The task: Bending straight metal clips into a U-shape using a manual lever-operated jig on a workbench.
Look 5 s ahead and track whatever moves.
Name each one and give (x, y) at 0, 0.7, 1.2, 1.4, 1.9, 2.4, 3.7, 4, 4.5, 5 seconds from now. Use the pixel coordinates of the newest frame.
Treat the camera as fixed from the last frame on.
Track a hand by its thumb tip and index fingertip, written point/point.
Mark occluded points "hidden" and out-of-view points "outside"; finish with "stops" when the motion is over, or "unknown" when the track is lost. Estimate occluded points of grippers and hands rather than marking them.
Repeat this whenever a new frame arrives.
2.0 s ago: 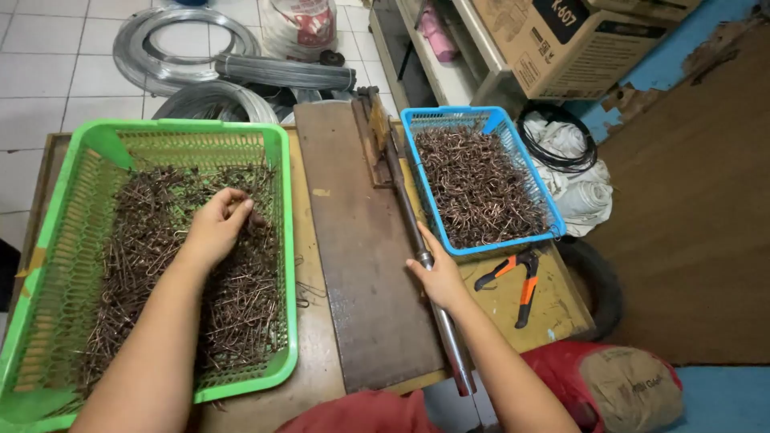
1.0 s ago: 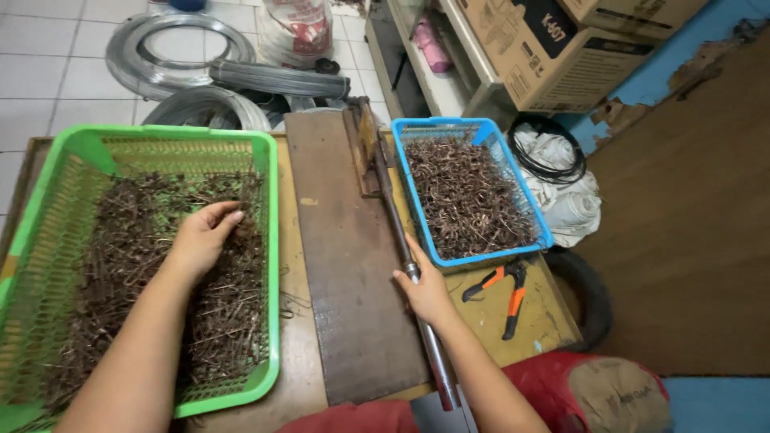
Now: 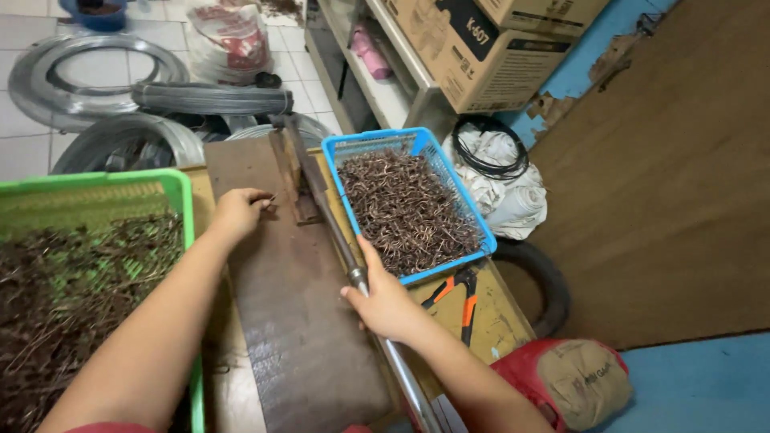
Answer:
steel jig lever: (357, 277) (356, 288) (356, 289) (355, 291) (354, 289) (356, 286) (355, 289) (354, 286) (350, 290) (351, 293)
copper-colored wire clip: (271, 201) (270, 193) (282, 192) (280, 191) (279, 190) (280, 191) (294, 192) stops
left hand: (268, 202)/(273, 195) (262, 195)/(270, 187) (275, 190)/(276, 185) (274, 194)/(276, 185) (271, 191)/(273, 185) (274, 192)/(272, 191) (286, 193)/(289, 189) (280, 191)/(282, 188) (286, 188)/(289, 182) (283, 187)/(281, 176)
right hand: (346, 296)/(357, 239) (345, 300)/(358, 249) (344, 301)/(359, 250) (344, 305)/(358, 252) (341, 302)/(356, 250) (343, 300)/(359, 248) (343, 300)/(357, 250) (341, 298)/(356, 248) (336, 301)/(353, 253) (337, 301)/(354, 263)

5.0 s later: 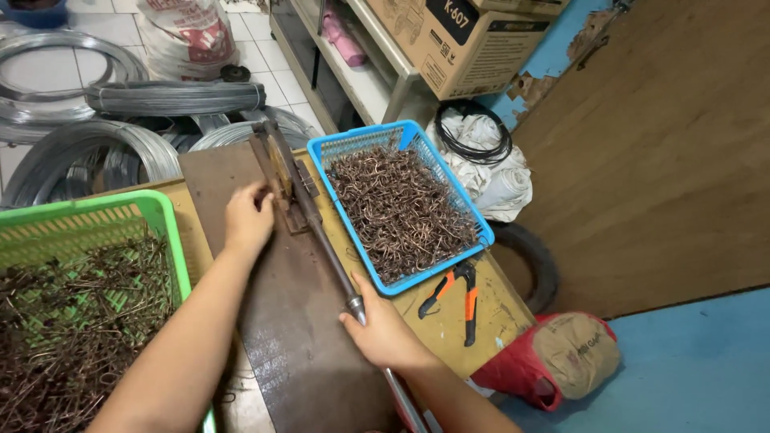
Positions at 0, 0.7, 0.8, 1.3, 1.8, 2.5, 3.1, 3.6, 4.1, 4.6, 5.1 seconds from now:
steel jig lever: (355, 303) (350, 289) (349, 291) (354, 298) (352, 298) (354, 297) (355, 307) (355, 306) (364, 288) (362, 290) (354, 305)
copper-colored wire clip: (278, 194) (282, 190) (282, 190) (282, 190) (282, 190) (282, 190) (282, 190) (278, 192) (275, 195) (272, 227) (261, 231)
left hand: (270, 194)/(266, 182) (384, 247)/(381, 210) (383, 246)/(381, 210) (381, 243)/(380, 207) (383, 244)/(382, 205) (384, 247)/(379, 207) (266, 190)/(255, 166) (268, 190)/(271, 190) (267, 191)/(268, 188) (264, 222)/(265, 223) (270, 220)/(277, 215)
right hand: (342, 314)/(354, 270) (345, 310)/(345, 288) (346, 311)/(348, 300) (332, 318)/(347, 297) (339, 317)/(350, 314) (341, 315)/(351, 313) (336, 314)/(351, 290) (337, 315)/(350, 290) (350, 301)/(360, 257) (352, 307)/(359, 261) (340, 315)/(347, 276)

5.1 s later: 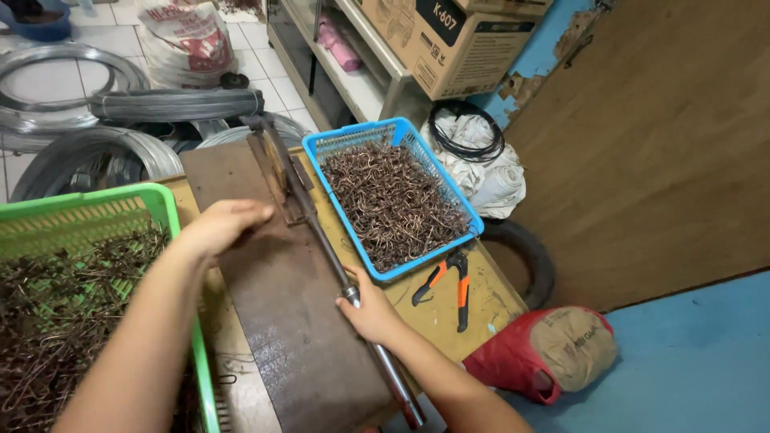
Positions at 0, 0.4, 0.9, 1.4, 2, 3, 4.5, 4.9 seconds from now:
copper-colored wire clip: hidden hidden hidden hidden hidden hidden (106, 283) (88, 274)
left hand: (269, 212)/(275, 208) (229, 225)/(219, 202) (152, 291)/(102, 271) (153, 308)/(128, 292) (133, 316)/(138, 307) (159, 305)/(153, 289) (114, 308)/(108, 261) (102, 287)/(47, 250)

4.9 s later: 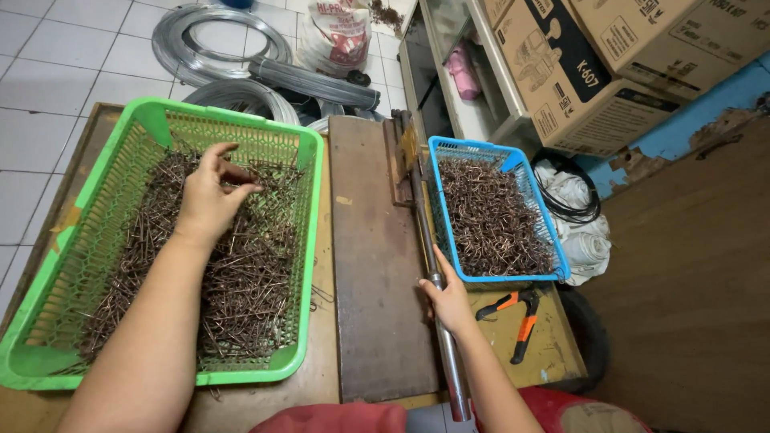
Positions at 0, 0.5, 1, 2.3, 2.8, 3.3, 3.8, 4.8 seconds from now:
steel jig lever: (437, 279) (436, 279) (436, 281) (446, 250) (433, 266) stops
copper-colored wire clip: (249, 178) (225, 161) (223, 172) (385, 166) (391, 170) (389, 172) (389, 172) (399, 169)
left hand: (253, 192)/(233, 149) (215, 161)/(220, 154) (212, 166)/(218, 167) (378, 169)/(382, 160) (390, 171)/(387, 161) (385, 170)/(381, 170) (385, 170)/(384, 165) (477, 244)/(480, 219)
right hand: (421, 283)/(434, 244) (422, 284)/(434, 246) (419, 284)/(432, 244) (432, 268)/(441, 226) (418, 275)/(432, 232) (416, 273)/(432, 230) (416, 273)/(430, 233) (400, 276)/(419, 274)

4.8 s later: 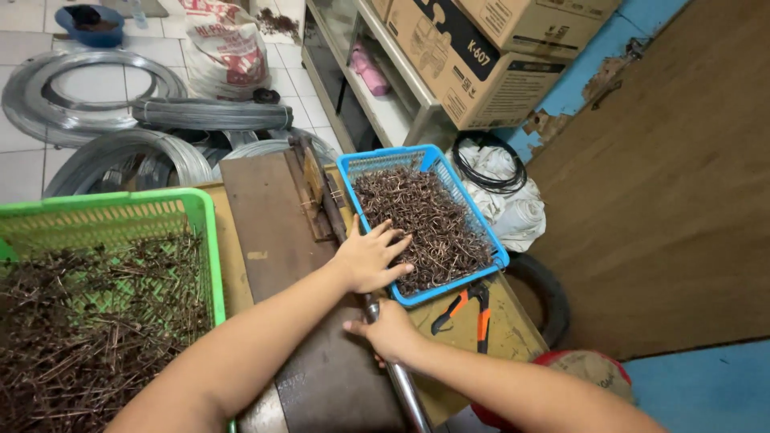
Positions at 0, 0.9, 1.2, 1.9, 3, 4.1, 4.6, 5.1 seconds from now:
copper-colored wire clip: (310, 203) (310, 203) (310, 203) (306, 206) (291, 221) (194, 226) hidden hidden
left hand: (414, 267)/(412, 235) (412, 275)/(412, 230) (409, 275)/(409, 231) (300, 206)/(292, 195) (282, 219)/(281, 217) (210, 225)/(189, 212) (182, 292)/(162, 268) (187, 306)/(184, 302)
right hand: (344, 322)/(364, 313) (355, 323)/(357, 312) (349, 313)/(357, 313) (348, 328)/(361, 309) (364, 315)/(380, 273) (358, 317)/(370, 278) (361, 316)/(362, 272) (363, 319)/(383, 265)

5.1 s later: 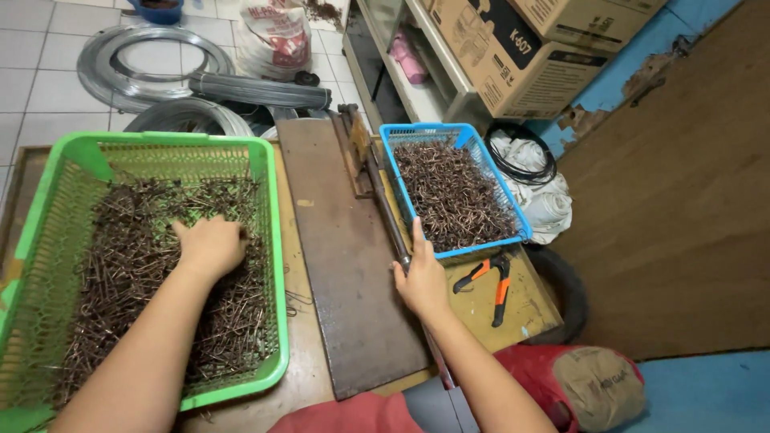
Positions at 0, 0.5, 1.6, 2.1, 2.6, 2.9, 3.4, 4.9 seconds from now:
steel jig lever: (407, 261) (405, 264) (406, 264) (406, 264) (405, 263) (405, 263) (405, 264) (419, 229)
copper-colored wire clip: hidden hidden hidden hidden (236, 224) (220, 201) (224, 204) (322, 169)
left hand: (244, 240)/(240, 238) (226, 210)/(229, 190) (228, 222)/(253, 204) (264, 266)/(250, 241) (230, 225)/(234, 218) (217, 206)/(217, 192) (221, 211)/(217, 189) (324, 171)/(329, 165)
right hand: (396, 266)/(419, 218) (397, 264)/(403, 232) (397, 265)/(403, 234) (397, 265)/(403, 234) (397, 264)/(403, 234) (396, 265)/(403, 235) (395, 266)/(402, 234) (409, 249)/(409, 206)

